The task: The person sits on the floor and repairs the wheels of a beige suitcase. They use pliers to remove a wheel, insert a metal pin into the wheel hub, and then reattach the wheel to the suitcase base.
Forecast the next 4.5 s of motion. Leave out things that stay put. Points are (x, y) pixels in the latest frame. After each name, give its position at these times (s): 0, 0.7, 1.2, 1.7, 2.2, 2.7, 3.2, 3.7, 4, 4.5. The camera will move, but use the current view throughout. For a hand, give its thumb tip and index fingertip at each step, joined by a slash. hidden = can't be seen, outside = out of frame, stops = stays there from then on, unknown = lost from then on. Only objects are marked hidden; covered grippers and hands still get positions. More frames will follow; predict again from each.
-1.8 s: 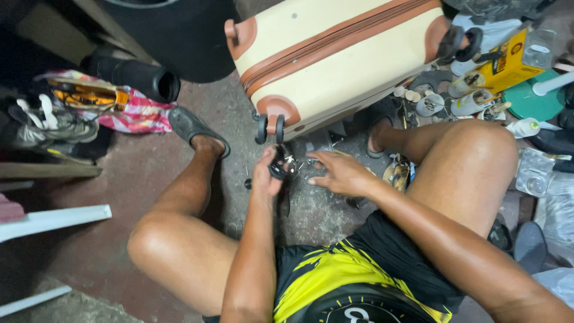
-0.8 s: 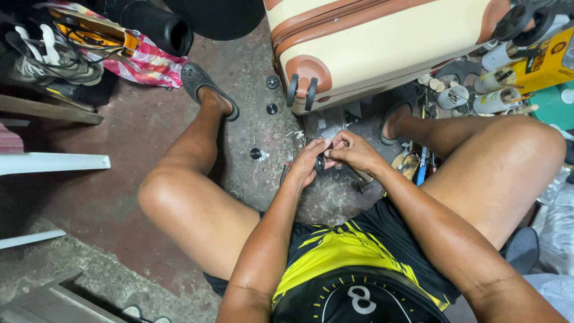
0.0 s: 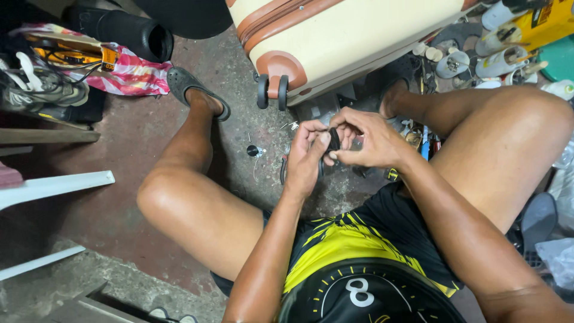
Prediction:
black suitcase wheel: (333, 141) (360, 177) (374, 180) (374, 184) (366, 187) (359, 189) (350, 174) hidden hidden hidden
black suitcase wheel: hidden (320, 188) (328, 188) (328, 194) (323, 192) (328, 193) (323, 184) (277, 171) (260, 164) hidden
round black hubcap: hidden hidden hidden hidden hidden (384, 190) (382, 183) (381, 177) (431, 159) (426, 129)
round black hubcap: hidden hidden hidden hidden hidden hidden hidden (298, 157) (279, 151) hidden
left hand: (325, 137)/(326, 131) (370, 196)/(354, 172) (382, 198)/(366, 174) (381, 202)/(367, 177) (370, 208)/(361, 170) (373, 210)/(354, 183) (357, 190)/(351, 169) (301, 163)/(298, 145) (285, 157)/(280, 147) (293, 153)/(286, 153)
right hand: (338, 155)/(334, 130) (371, 183)/(363, 160) (387, 186)/(381, 166) (383, 198)/(383, 165) (374, 202)/(373, 168) (370, 208)/(367, 178) (355, 182)/(351, 167) (387, 164)/(364, 165) (426, 160)/(418, 150) (409, 144)/(409, 136)

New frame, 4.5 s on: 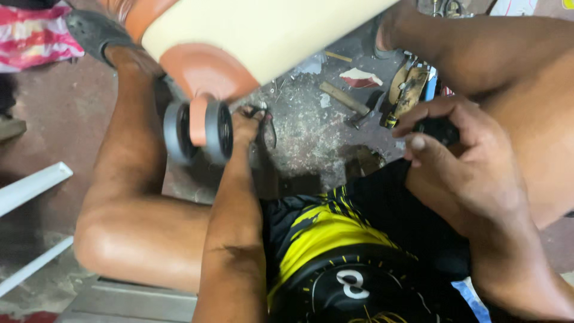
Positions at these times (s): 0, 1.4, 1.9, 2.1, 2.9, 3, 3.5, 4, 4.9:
black suitcase wheel: hidden hidden hidden hidden hidden hidden (296, 184) (283, 149) (263, 197)
round black hubcap: (435, 132) (330, 181) (300, 133) (287, 135) (282, 115) stops
left hand: (262, 110)/(255, 112) (40, 311)/(85, 290) (217, 223)/(224, 222) (227, 212)/(233, 212) (225, 168)/(228, 168) (227, 170)/(230, 170) (231, 170)/(234, 169) (235, 167)/(237, 165) (157, 251)/(152, 249)
right hand: (406, 138)/(407, 123) (330, 176)/(319, 169) (299, 117)/(297, 121) (288, 127)/(288, 130) (272, 196)/(266, 199) (272, 207)/(271, 205) (286, 190)/(291, 186) (289, 150)/(282, 148) (278, 196)/(255, 187)

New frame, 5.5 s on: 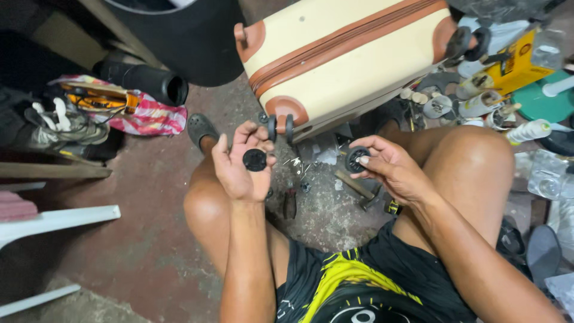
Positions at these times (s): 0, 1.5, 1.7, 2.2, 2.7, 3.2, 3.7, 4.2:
black suitcase wheel: (357, 160) (367, 156) (359, 150) (352, 157) (287, 23) (270, 34) (263, 25) (272, 21)
round black hubcap: (255, 160) hidden hidden (324, 166) (293, 114) (252, 47) stops
metal axle pin: hidden hidden (376, 148) (377, 146) (333, 94) (283, 35) (273, 23) (279, 23)
left hand: (216, 134)/(248, 126) (258, 141)/(254, 140) (276, 158)/(273, 154) (328, 144)/(333, 149) (289, 22)/(291, 29) (272, 36)/(275, 36) (263, 37)/(256, 3) (272, 47)/outside
right hand: (360, 158)/(352, 147) (371, 163)/(367, 143) (369, 154)/(363, 137) (369, 159)/(357, 144) (305, 26)/(293, 1) (288, 38)/(283, 32) (284, 27)/(284, 19) (287, 33)/(288, 20)

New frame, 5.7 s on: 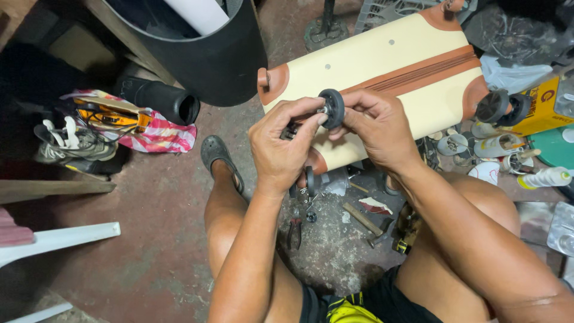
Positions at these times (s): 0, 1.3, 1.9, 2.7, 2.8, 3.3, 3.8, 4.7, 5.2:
black suitcase wheel: (331, 109) (301, 62) (294, 63) (285, 63) (283, 70) (287, 68) (284, 61) (281, 70) (271, 80)
round black hubcap: (289, 131) (262, 84) (258, 79) (253, 81) (254, 87) (252, 87) (257, 84) (251, 85) (247, 86)
metal axle pin: (319, 110) (292, 70) (285, 64) (278, 67) (266, 77) (273, 74) (276, 73) hidden hidden
brown swivel caster bracket: (263, 78) (272, 75) (271, 72) (271, 73) (272, 80) (280, 72) (278, 70) (271, 73) (261, 76)
left hand: (322, 117)/(318, 103) (276, 80)/(276, 56) (277, 78)/(272, 57) (274, 82)/(268, 63) (273, 83)/(269, 63) (268, 78)/(268, 74) (275, 74)/(270, 69) (266, 74)/(269, 57) (257, 71)/(265, 64)
right hand: (341, 111)/(332, 108) (297, 70)/(311, 67) (288, 73)/(303, 70) (283, 78)/(289, 71) (283, 81)/(287, 66) (298, 77)/(290, 65) (308, 68)/(296, 47) (306, 69)/(297, 48) (291, 75)/(285, 68)

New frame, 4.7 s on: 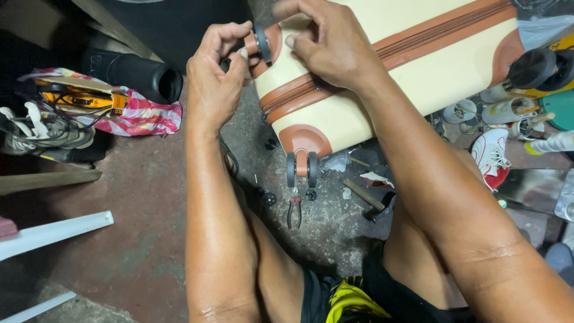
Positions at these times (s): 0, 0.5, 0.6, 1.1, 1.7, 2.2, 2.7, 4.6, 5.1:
black suitcase wheel: (262, 42) (251, 56) (252, 54) (263, 47) (261, 45) (242, 15) (271, 27) hidden hidden
black suitcase wheel: (269, 199) (269, 199) (269, 199) (269, 199) (269, 199) (269, 199) (269, 199) (269, 199) (267, 183)
round black hubcap: (225, 65) (220, 67) (219, 67) (215, 69) (214, 64) (224, 64) (233, 63) hidden (262, 178)
brown swivel caster bracket: (251, 43) (244, 45) (246, 43) (252, 45) (248, 44) (254, 24) (261, 34) hidden hidden
left hand: (243, 49)/(246, 26) (231, 45)/(241, 34) (231, 44)/(241, 38) (242, 52)/(244, 48) (239, 46)/(242, 48) (260, 28)/(256, 42) (256, 45)/(253, 46) (252, 180)/(250, 183) (277, 187)/(263, 190)
right hand: (295, 40)/(281, 11) (275, 49)/(267, 40) (276, 46)/(269, 38) (272, 43)/(271, 38) (281, 28)/(274, 27) (295, 22)/(299, 16) (280, 48)/(275, 26) unknown

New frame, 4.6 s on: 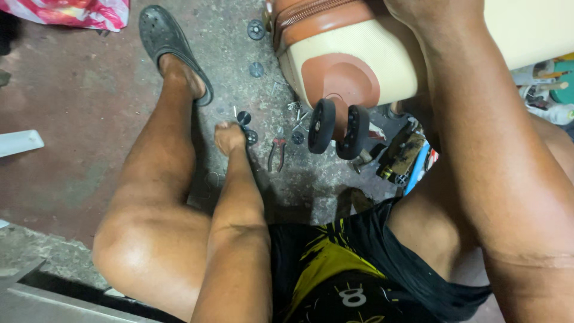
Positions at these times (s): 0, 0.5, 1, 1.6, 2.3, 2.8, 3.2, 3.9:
black suitcase wheel: (250, 137) (252, 132) (238, 80) outside hidden hidden outside outside
left hand: (232, 124)/(229, 127) (261, 135)/(245, 137) (219, 69)/(223, 64) outside outside outside outside outside

